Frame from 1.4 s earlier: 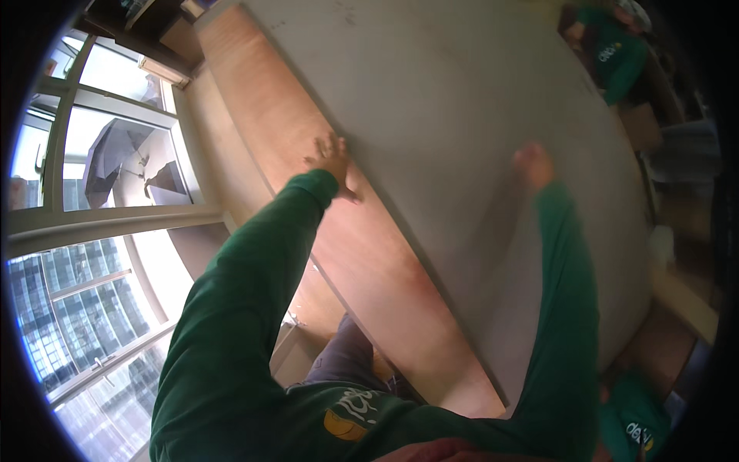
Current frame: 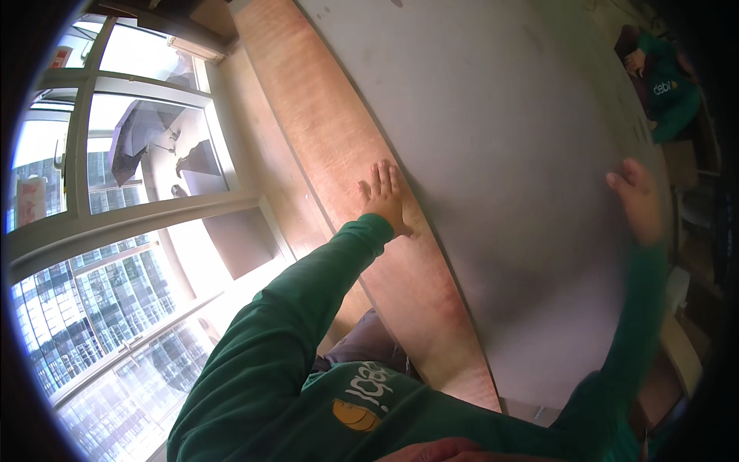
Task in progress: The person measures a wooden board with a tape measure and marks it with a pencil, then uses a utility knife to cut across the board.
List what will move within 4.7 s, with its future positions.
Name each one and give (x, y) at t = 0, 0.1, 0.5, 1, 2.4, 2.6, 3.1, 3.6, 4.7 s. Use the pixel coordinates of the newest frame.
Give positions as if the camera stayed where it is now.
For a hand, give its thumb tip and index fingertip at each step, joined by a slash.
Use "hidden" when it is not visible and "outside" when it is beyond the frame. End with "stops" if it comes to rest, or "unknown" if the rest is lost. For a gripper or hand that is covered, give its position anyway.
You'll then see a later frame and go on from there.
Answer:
long wooden board: (372, 208) (372, 208) (372, 208) (372, 208) (380, 266) (390, 265) (418, 247) (425, 244) (411, 247)
large grey laminate sheet: (508, 173) (512, 175) (497, 204) (514, 183) (539, 254) stops
right hand: (614, 176)/(631, 180) (619, 188)/(637, 191) (571, 309)/(582, 280) (625, 185)/(630, 164) (463, 370)/(478, 365) (466, 411)/(468, 416) (462, 406)/(466, 410) (462, 416)/(461, 413) (456, 420)/(455, 419)

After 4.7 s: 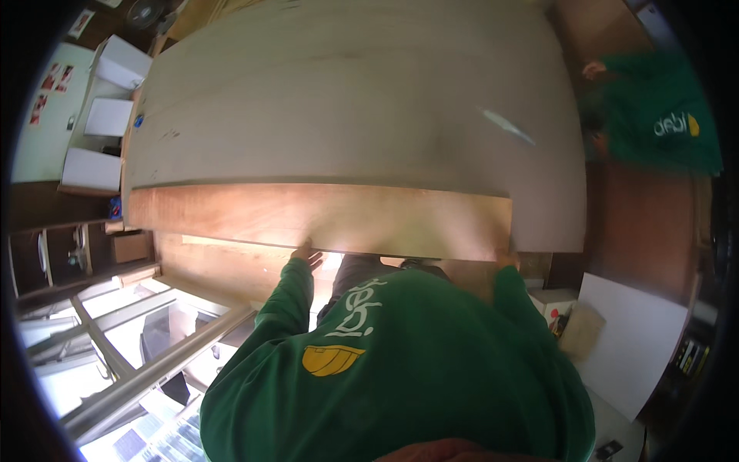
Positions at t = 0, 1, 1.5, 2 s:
long wooden board: (323, 217) (292, 217) (277, 211) (301, 221)
left hand: (308, 236)/(312, 242) (278, 233)/(295, 231) (270, 234)/(285, 237) (278, 230)/(282, 219)
right hand: (500, 247)/(504, 250) (508, 224)/(510, 245) (511, 223)/(505, 235) (495, 230)/(500, 231)

